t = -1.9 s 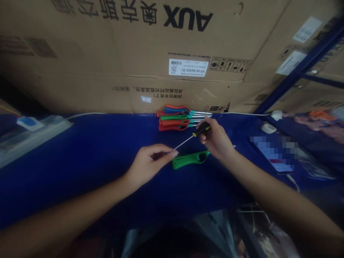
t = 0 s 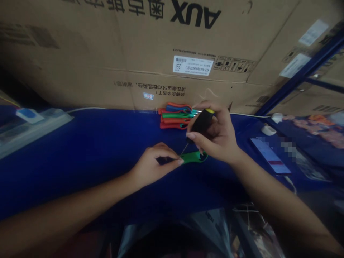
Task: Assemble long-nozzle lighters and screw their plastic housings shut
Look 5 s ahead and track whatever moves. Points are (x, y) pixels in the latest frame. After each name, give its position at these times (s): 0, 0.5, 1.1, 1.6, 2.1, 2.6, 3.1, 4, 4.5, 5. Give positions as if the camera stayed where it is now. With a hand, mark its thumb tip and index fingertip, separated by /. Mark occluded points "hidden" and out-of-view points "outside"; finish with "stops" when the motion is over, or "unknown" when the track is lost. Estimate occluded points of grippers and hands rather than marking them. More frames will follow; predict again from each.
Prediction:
black and yellow screwdriver: (197, 129) (195, 132) (196, 133) (201, 130) (200, 132) (195, 133) (194, 135) (202, 131) (196, 133) (193, 135)
left hand: (183, 162)/(182, 162) (178, 168)/(184, 155) (178, 167)/(183, 154) (175, 156)/(178, 154) (174, 157)/(179, 155) (172, 166)/(179, 157) (176, 167)/(180, 156) (179, 159)/(179, 156) (179, 161)/(182, 162) (179, 169)/(181, 155)
right hand: (187, 139)/(194, 108) (185, 141)/(190, 117) (186, 143)/(192, 117) (191, 137)/(203, 110) (190, 138)/(202, 113) (187, 139)/(192, 117) (184, 142)/(189, 119) (193, 134)/(206, 110) (188, 144)/(189, 116) (186, 150)/(187, 115)

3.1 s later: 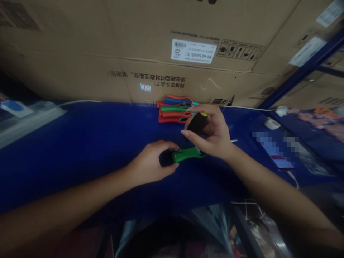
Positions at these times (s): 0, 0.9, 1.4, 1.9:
black and yellow screwdriver: (194, 128) (203, 124) (196, 127) (193, 129)
left hand: (175, 163)/(179, 152) (178, 155)/(178, 151) (178, 156)/(181, 157) (178, 165)/(180, 150)
right hand: (183, 136)/(189, 111) (193, 128)/(208, 100) (187, 139)/(189, 107) (186, 145)/(186, 106)

